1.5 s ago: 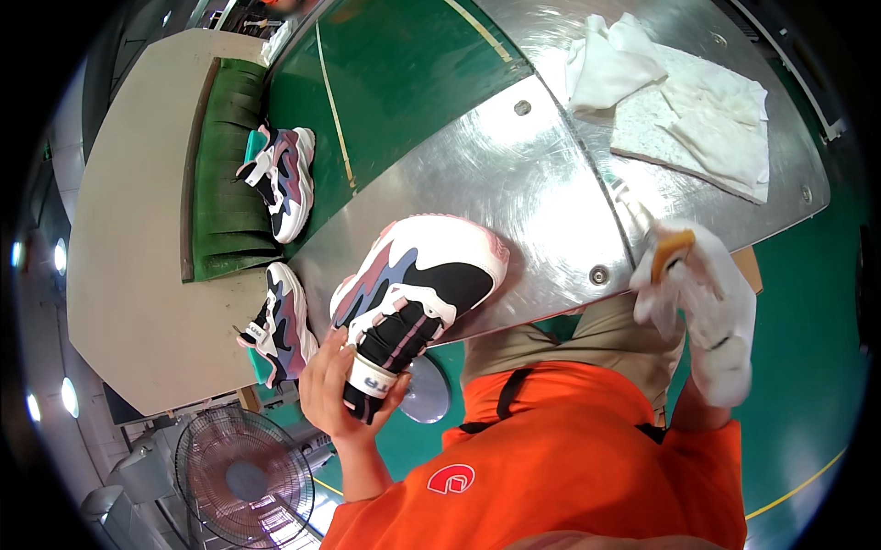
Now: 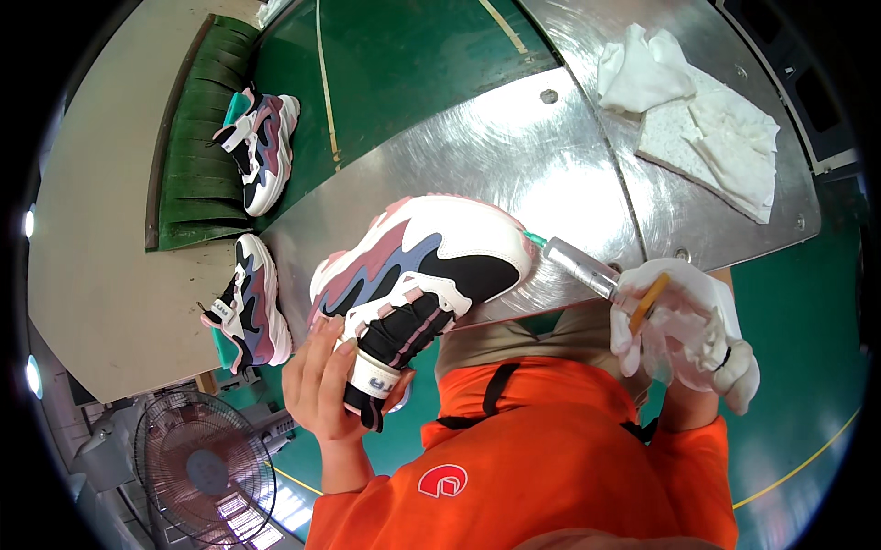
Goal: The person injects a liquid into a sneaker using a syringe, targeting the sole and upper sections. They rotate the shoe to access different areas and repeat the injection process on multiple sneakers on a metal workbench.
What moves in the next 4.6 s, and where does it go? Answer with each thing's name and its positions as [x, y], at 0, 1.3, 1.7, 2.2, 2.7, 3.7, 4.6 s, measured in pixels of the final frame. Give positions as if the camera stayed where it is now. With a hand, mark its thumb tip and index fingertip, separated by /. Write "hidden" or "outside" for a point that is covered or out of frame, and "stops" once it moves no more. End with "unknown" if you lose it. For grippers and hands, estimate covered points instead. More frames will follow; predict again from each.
white, black and pink sneaker: [413, 289] [415, 267] [376, 220] [403, 200] [452, 188] [362, 213] [383, 308]
clear syringe with green tip: [589, 271] [706, 168] [695, 143] [669, 124] [673, 117] [721, 174] [739, 142]
left hand: [404, 364]/[343, 338] [400, 341]/[343, 321] [315, 271]/[293, 247] [335, 178]/[329, 178] [626, 99]/[639, 82] [420, 164]/[437, 107] [315, 232]/[340, 109]
right hand: [703, 374]/[603, 252] [633, 330]/[703, 179] [641, 271]/[689, 144] [643, 217]/[662, 125] [681, 190]/[666, 117] [680, 265]/[711, 179] [725, 254]/[743, 141]

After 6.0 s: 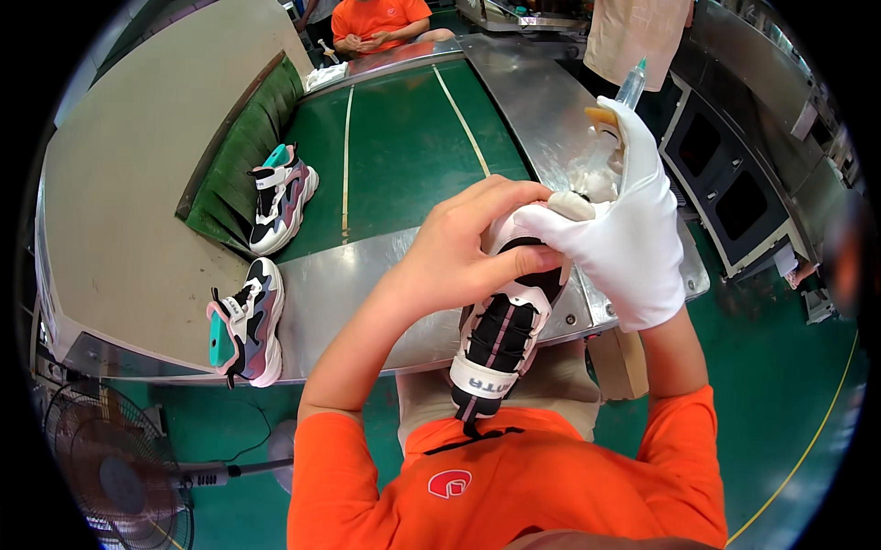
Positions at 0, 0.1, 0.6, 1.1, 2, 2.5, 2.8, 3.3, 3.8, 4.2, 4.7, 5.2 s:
white, black and pink sneaker: [509, 313] [510, 314] [484, 295] [476, 291] [495, 295] [493, 291] [488, 288] [471, 288] [478, 306] [480, 314] stops
clear syringe with green tip: [624, 103] [620, 103] [663, 201] [623, 253] [582, 228] [557, 227] [536, 225] [522, 234] [546, 261] [567, 288] [580, 310] [591, 318]
left hand: [546, 258]/[543, 203] [545, 259]/[543, 203] [501, 242]/[502, 188] [479, 239]/[478, 190] [497, 246]/[496, 191] [476, 236]/[470, 184] [446, 229]/[435, 180] [412, 212]/[407, 183] [407, 219]/[403, 187] stops
right hand: [540, 212]/[602, 112] [540, 214]/[597, 114] [622, 271]/[657, 204] [691, 306]/[640, 250] [695, 253]/[598, 234] [685, 266]/[598, 231] [662, 274]/[583, 236] [636, 273]/[556, 253] [663, 292]/[576, 272] [682, 318]/[590, 294] [696, 350]/[596, 318] [707, 359]/[605, 327]

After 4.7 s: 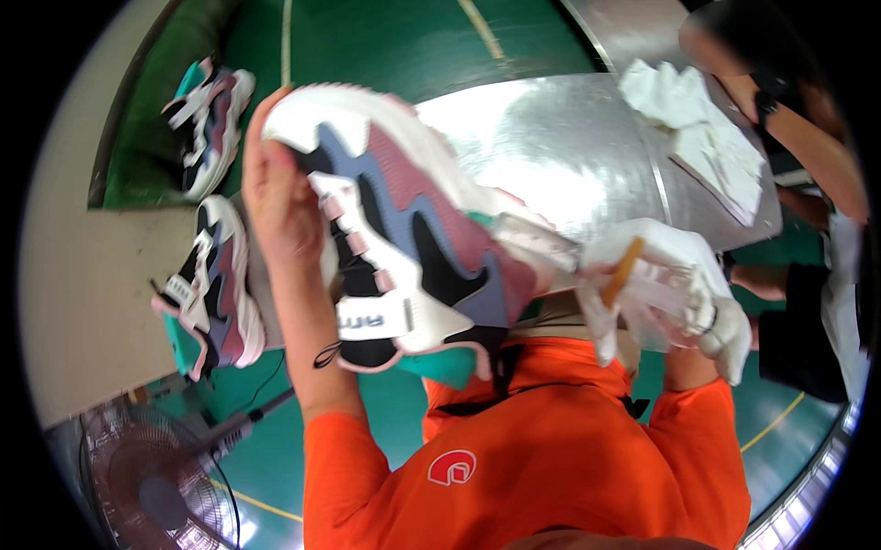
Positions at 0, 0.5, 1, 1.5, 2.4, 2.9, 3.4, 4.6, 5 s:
white, black and pink sneaker: [406, 236] [408, 239] [410, 240] [407, 234] [366, 234] [357, 230] [382, 259] [429, 279] [457, 286]
clear syringe with green tip: [541, 245] [561, 258] [573, 270] [590, 264] [573, 258] [563, 256] [550, 245] [585, 238] [583, 236]
left hand: [278, 141]/[282, 93] [274, 135]/[286, 91] [273, 132]/[290, 93] [277, 127]/[298, 100] [273, 187]/[283, 173] [278, 219]/[272, 196] [312, 328]/[318, 306] [428, 388]/[425, 371] [486, 408]/[468, 365]
right hand: [725, 362]/[574, 254] [737, 379]/[590, 266] [727, 377]/[605, 287] [719, 359]/[622, 302] [685, 378]/[681, 341] [678, 381]/[676, 347] [652, 391]/[649, 356] [653, 353]/[586, 250] [641, 369]/[590, 251]

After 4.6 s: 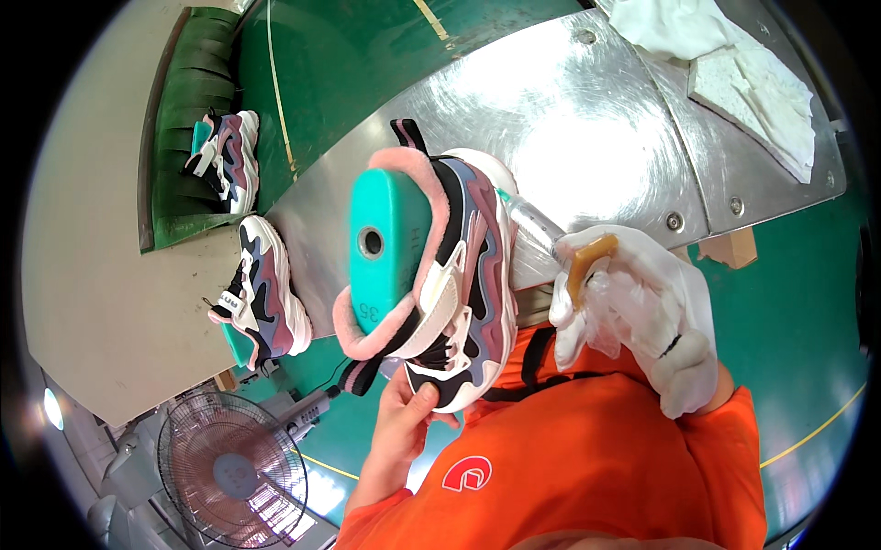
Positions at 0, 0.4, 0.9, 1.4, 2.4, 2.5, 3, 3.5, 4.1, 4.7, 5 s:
white, black and pink sneaker: [434, 272] [460, 277] [479, 269] [439, 261] [393, 184] [386, 186] [428, 186] [427, 188] [438, 198] [458, 226] [459, 221]
clear syringe with green tip: [544, 232] [537, 231] [538, 243] [600, 201] [619, 131] [606, 131] [665, 62] [650, 40] [653, 35] [648, 11] [636, 13]
left hand: [426, 382]/[442, 359] [484, 402]/[481, 354] [505, 408]/[513, 348] [442, 398]/[472, 344] [378, 186]/[326, 146] [376, 196]/[317, 154] [408, 252]/[311, 191] [421, 262]/[328, 210] [440, 299]/[317, 228] [421, 291]/[327, 212] [432, 288]/[331, 208]
right hand: [627, 382]/[558, 242] [608, 399]/[558, 245] [619, 436]/[568, 258] [650, 443]/[619, 215] [563, 243]/[597, 182] [563, 238]/[599, 172] [628, 234]/[659, 79] [616, 235]/[609, 83] [625, 239]/[614, 94] [660, 202]/[599, 114] [656, 199]/[610, 133]

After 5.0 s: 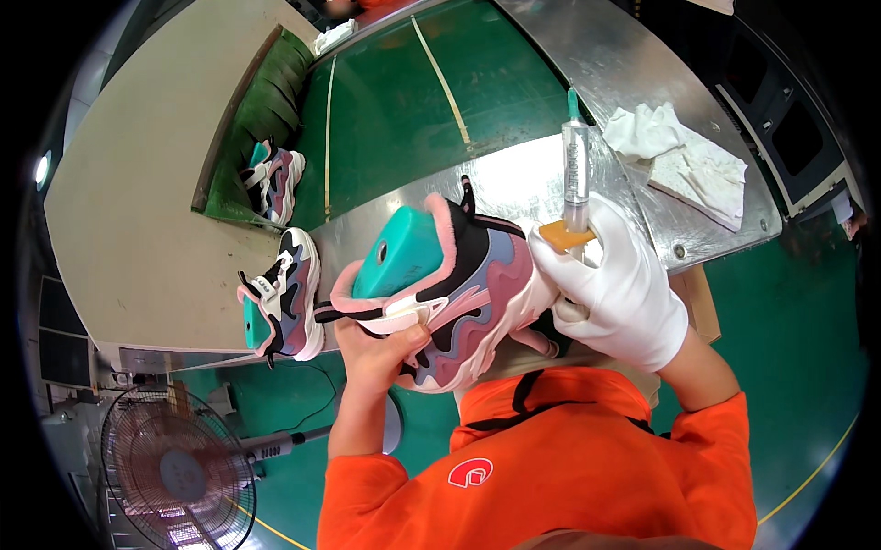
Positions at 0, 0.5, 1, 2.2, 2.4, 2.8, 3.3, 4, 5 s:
white, black and pink sneaker: [447, 289] [453, 285] [449, 278] [435, 253] [432, 245] [446, 253] [443, 258] [416, 153] [358, 98]
clear syringe with green tip: [575, 172] [568, 168] [569, 154] [664, 162] [659, 168] [656, 169] [653, 170] [653, 179] [655, 177]
left hand: [422, 326]/[363, 260] [433, 321]/[376, 259] [426, 308]/[371, 250] [413, 272]/[361, 229] [436, 289]/[369, 238] [437, 317]/[379, 283] [434, 318]/[420, 304] [433, 184]/[440, 155] [365, 120]/[336, 118]
right hand: [573, 286]/[541, 244] [576, 282]/[540, 237] [569, 276]/[535, 215] [600, 245]/[646, 166] [599, 244]/[640, 175] [600, 249]/[640, 183] [597, 252]/[635, 183] [603, 248]/[647, 182] [604, 230]/[650, 172]

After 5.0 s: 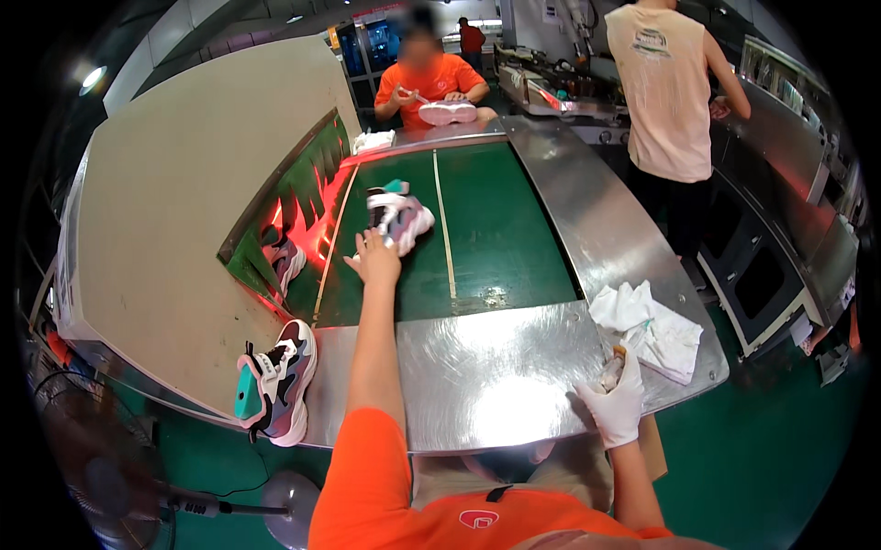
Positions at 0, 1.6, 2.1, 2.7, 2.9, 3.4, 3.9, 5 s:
clear syringe with green tip: [626, 346] [632, 343] [626, 351] [625, 344] [628, 343] [629, 343] [622, 339] [642, 335]
left hand: [397, 243]/[373, 229] [428, 262]/[421, 243] [545, 188]/[536, 102] [421, 92]/[424, 93] [452, 153]/[441, 154] [78, 123]/[120, 77] [78, 410]/[61, 298] [459, 349]/[468, 319]
right hand: [579, 385]/[623, 342] [581, 390]/[623, 346] [583, 390]/[621, 345] [585, 388]/[621, 341] [586, 388]/[623, 341] [591, 383]/[627, 341] [584, 384]/[620, 339] [605, 368]/[638, 335]

